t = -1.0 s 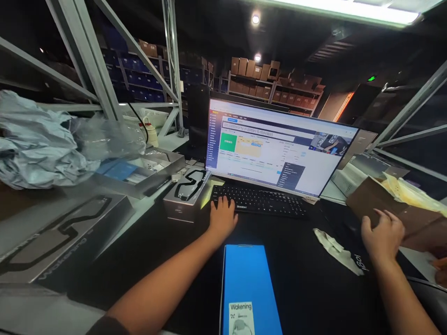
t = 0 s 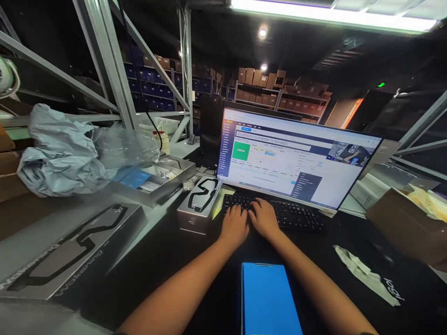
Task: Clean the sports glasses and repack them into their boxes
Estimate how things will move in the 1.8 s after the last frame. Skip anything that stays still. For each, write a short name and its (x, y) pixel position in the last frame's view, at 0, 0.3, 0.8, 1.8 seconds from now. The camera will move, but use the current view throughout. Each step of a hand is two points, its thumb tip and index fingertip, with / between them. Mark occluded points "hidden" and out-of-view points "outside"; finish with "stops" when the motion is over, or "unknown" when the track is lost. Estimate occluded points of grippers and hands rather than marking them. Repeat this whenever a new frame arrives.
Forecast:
left hand: (246, 224)/(245, 212) (246, 223)/(244, 205) (245, 224)/(244, 208) (225, 201)/(214, 184)
right hand: (252, 210)/(252, 205) (255, 211)/(254, 206) (257, 214)/(253, 206) (372, 249)/(368, 238)

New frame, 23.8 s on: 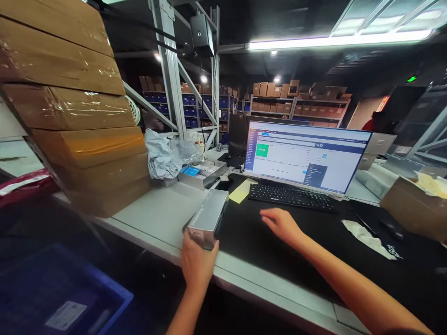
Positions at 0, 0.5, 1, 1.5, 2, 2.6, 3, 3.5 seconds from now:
silver sports glasses box: (208, 218) (207, 220) (208, 220) (207, 218) (206, 217) (211, 220) (212, 218) (224, 212)
left hand: (214, 239)/(184, 229) (211, 240)/(184, 234) (211, 239)/(191, 238) unknown
right hand: (264, 219)/(259, 216) (237, 191)/(239, 188) (237, 190)/(239, 188) (238, 187)/(241, 184) (238, 188)/(241, 185) (239, 191)/(242, 189) (240, 192)/(240, 193) (247, 205)/(244, 203)

